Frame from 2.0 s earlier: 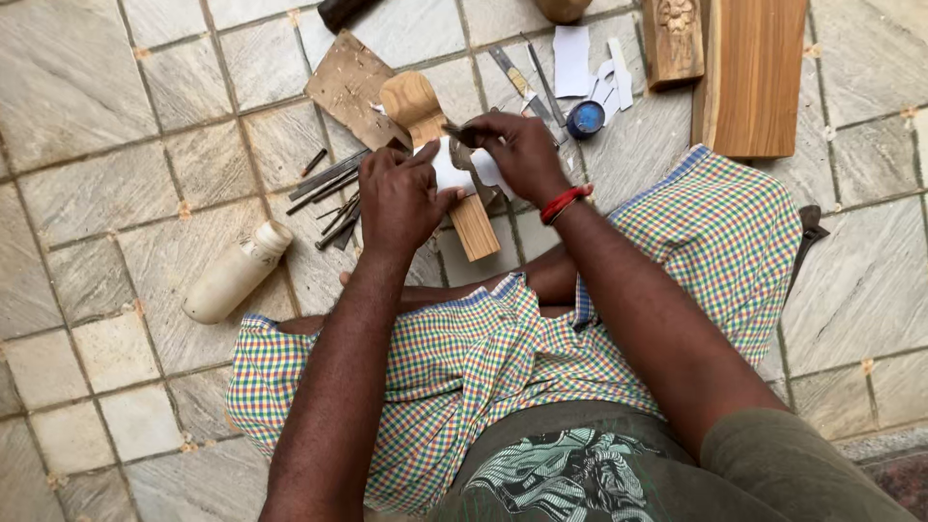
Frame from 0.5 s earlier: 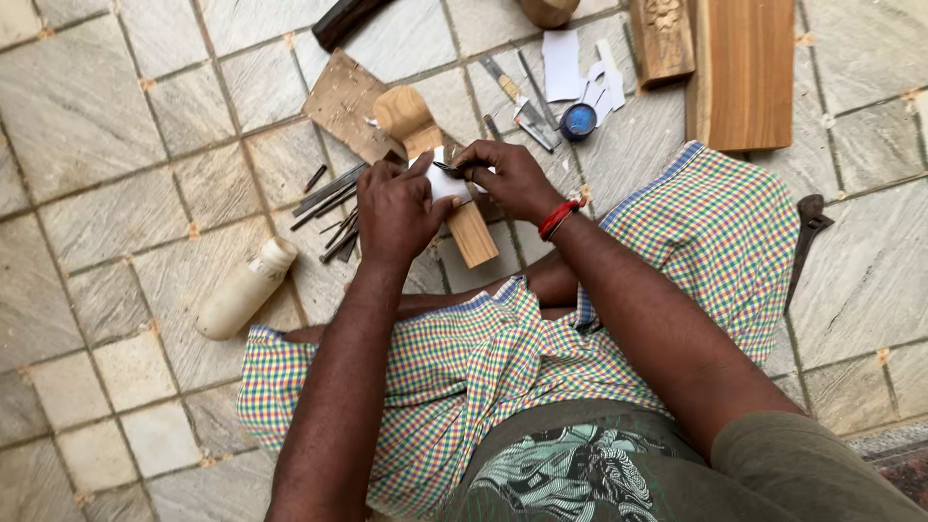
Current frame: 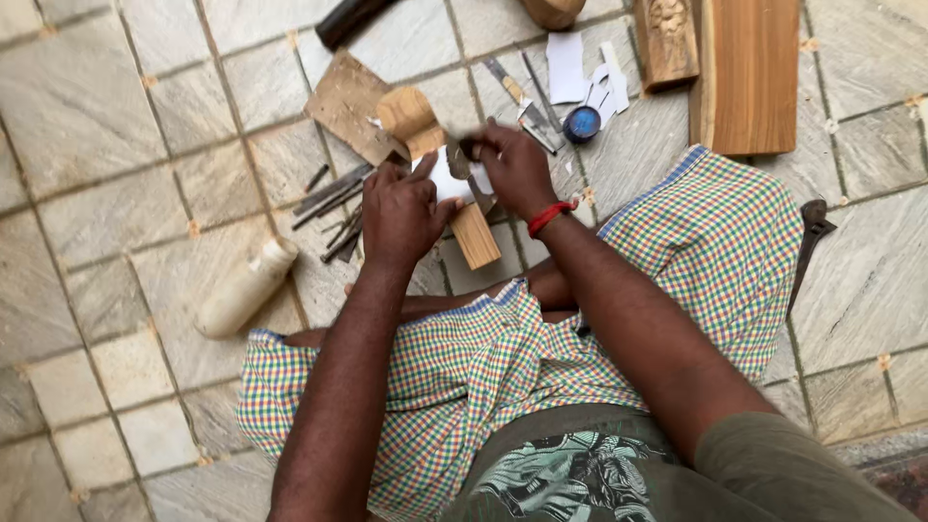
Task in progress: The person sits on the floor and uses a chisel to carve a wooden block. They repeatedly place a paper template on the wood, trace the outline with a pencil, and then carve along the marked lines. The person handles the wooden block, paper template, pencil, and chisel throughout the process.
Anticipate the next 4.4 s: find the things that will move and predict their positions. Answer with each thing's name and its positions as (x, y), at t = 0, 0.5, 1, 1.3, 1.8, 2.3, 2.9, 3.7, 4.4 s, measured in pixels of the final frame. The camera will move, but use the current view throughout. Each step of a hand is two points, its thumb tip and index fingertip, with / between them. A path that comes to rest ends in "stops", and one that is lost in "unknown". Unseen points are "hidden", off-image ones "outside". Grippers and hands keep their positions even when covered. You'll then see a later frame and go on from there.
white paper template: (450, 177) (444, 168) (450, 175) (439, 159) (444, 163) (446, 171) (450, 171) (449, 155) (450, 157)
dark folded sandpaper: (470, 148) (448, 141) (454, 163) (453, 158) (454, 175) (471, 168) (479, 165) (472, 152) (473, 146)
left hand: (457, 208)/(429, 216) (454, 204)/(430, 202) (459, 200)/(434, 197) (461, 200)/(438, 200) (463, 200)/(442, 201) (464, 199)/(441, 191) (466, 201)/(447, 174) (475, 200)/(451, 174) (467, 191)/(444, 154)
right hand: (481, 150)/(468, 139) (465, 156)/(455, 140) (461, 168)/(450, 159) (463, 167)/(457, 165) (472, 166)/(458, 165) (469, 179)/(463, 163) (477, 145)/(476, 151) (466, 167)/(473, 172) (469, 154)/(475, 156)

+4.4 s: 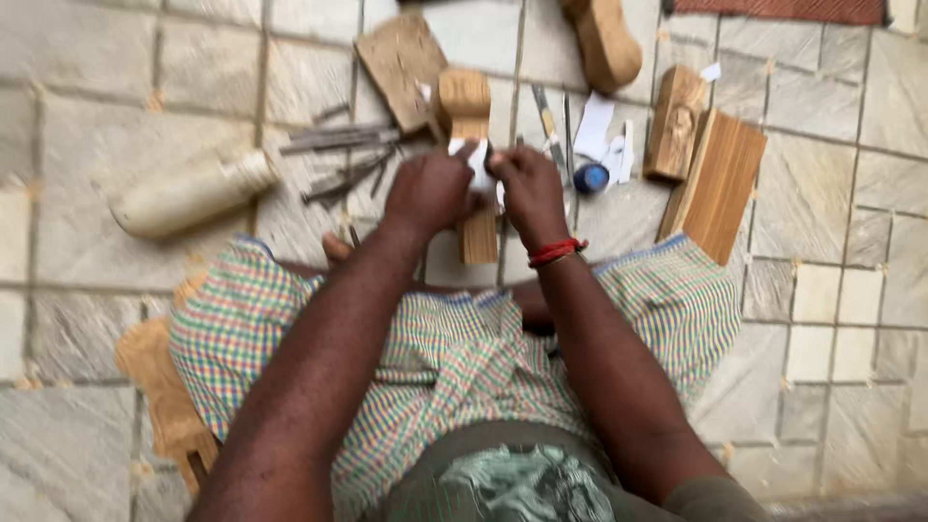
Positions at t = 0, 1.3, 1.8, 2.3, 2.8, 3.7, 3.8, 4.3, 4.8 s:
white paper template: (474, 164) (474, 155) (478, 168) (474, 164) (474, 167) (471, 160) (466, 145) (476, 164) (471, 179)
right hand: (489, 167)/(488, 172) (495, 158)/(494, 165) (482, 165)/(495, 174) (493, 161)/(497, 162) (481, 168)/(483, 177) (483, 173)/(487, 183) (495, 166)/(494, 163) (497, 150)/(492, 164) (493, 150)/(495, 153)

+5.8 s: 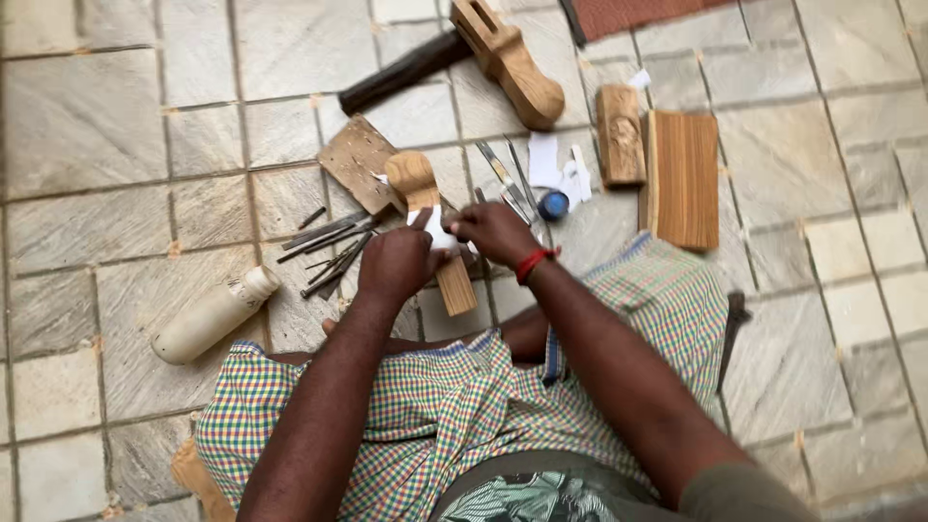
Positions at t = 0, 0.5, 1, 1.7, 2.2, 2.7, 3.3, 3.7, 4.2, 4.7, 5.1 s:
left hand: (450, 253)/(429, 228) (449, 254)/(427, 211) (450, 257)/(431, 212) (446, 254)/(431, 218) (449, 261)/(432, 231) (450, 261)/(428, 213) (446, 264)/(426, 216) (450, 263)/(425, 245) (446, 263)/(428, 249) (443, 267)/(425, 224) (443, 263)/(421, 218)
right hand: (444, 228)/(444, 226) (449, 220)/(458, 226) (453, 224)/(456, 225) (446, 231)/(452, 237) (466, 241)/(465, 230) (467, 250)/(470, 250) (462, 251)/(461, 255) (463, 248)/(470, 254) (454, 234)/(457, 231) (446, 214)/(452, 218) (443, 219)/(445, 223)

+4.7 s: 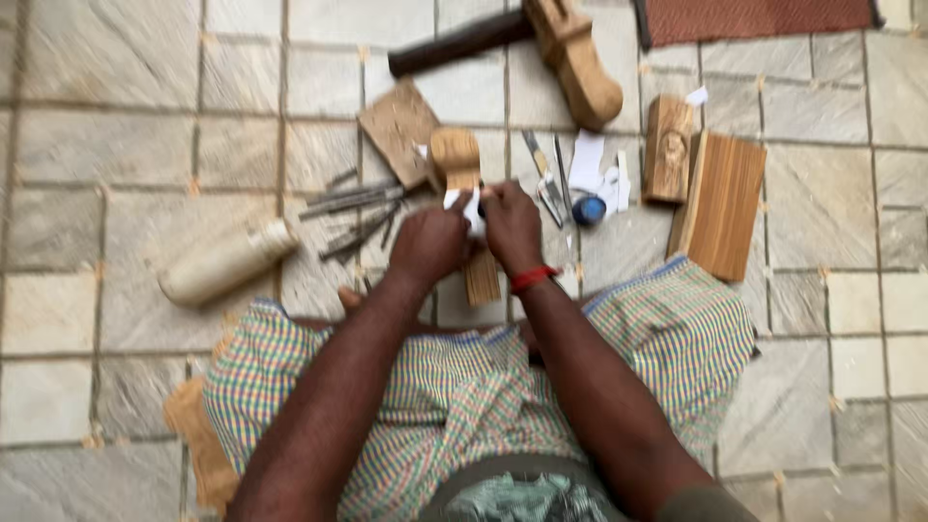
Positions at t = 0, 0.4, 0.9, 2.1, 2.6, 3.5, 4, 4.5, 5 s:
shaped wooden furniture leg with tenon: (467, 215) (467, 215) (467, 215) (467, 215) (467, 215) (465, 203) (468, 203) (683, 154) (826, 246)
white paper template: (468, 212) (474, 223) (467, 213) (464, 210) (472, 216) (463, 208) (469, 203) (403, 198) (420, 208)
dark folded sandpaper: hidden (489, 217) hidden (534, 212) (589, 244) (597, 242) stops
left hand: (478, 250)/(465, 204) (478, 246)/(462, 197) (477, 240)/(462, 195) (472, 244)/(455, 224) (471, 243)/(469, 195) (451, 206)/(415, 198) (472, 217)/(442, 201) (383, 189)/(378, 184) (391, 180)/(403, 184)
right hand: (487, 197)/(490, 202) (482, 201)/(482, 206) (482, 218)/(491, 217) (547, 203)/(542, 200) (594, 227)/(599, 218) (450, 287)/(501, 230) (450, 279)/(499, 226) (658, 211)/(648, 219) (782, 279)/(791, 274)

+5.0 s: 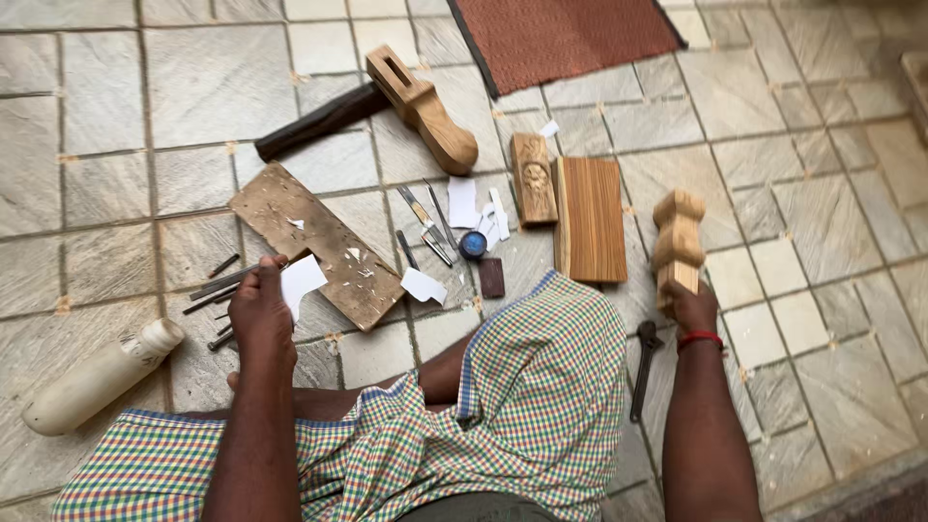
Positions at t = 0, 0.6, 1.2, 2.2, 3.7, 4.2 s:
shaped wooden furniture leg with tenon: (677, 249) (659, 247) stops
white paper template: (300, 284) (263, 299) (206, 304) (325, 313) (349, 271) (349, 271)
flat rectangular striped wood block: (590, 219) (586, 222) (625, 202) (312, 267) (340, 246) (340, 246)
bunch of thin metal chisels: (215, 297) (215, 297) (215, 297) (215, 297) (255, 276) (272, 287)
left hand: (264, 262)/(281, 264) (225, 261)/(252, 278) (168, 272)/(207, 275) (316, 297)/(313, 275) (293, 300)/(231, 242) (268, 293)/(270, 287)
right hand: (664, 284)/(672, 278) (561, 250)/(610, 237) (634, 215)/(633, 207) (363, 287)/(359, 265) (444, 240)/(444, 228) (454, 231)/(457, 222)

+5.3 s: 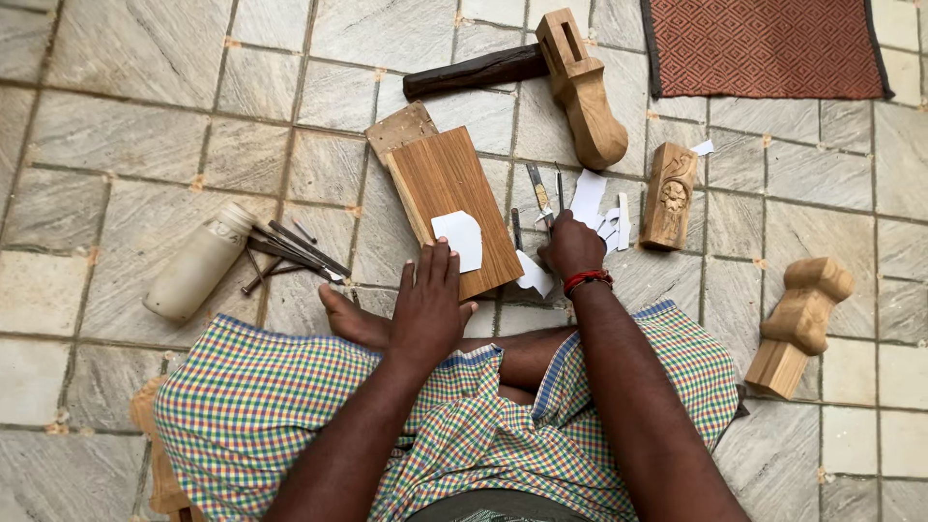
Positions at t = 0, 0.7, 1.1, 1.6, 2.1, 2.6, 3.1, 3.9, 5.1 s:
white paper template: (458, 241) (460, 233) (466, 235) (466, 215) (460, 208) (462, 208) stops
slim dark pencil: (550, 228) (495, 242) (521, 232) (497, 224) (461, 218) stops
left hand: (478, 309)/(453, 252) (478, 302)/(459, 260) (467, 272)/(449, 231) (481, 284)/(470, 244) (432, 206)/(409, 206) (443, 212)/(416, 213) stops
right hand: (546, 251)/(564, 231) (510, 246)/(507, 221) (528, 228)/(512, 217) (497, 224)/(497, 223) (463, 223)/(465, 220) (459, 226)/(461, 224) (463, 227)/(464, 224) stops

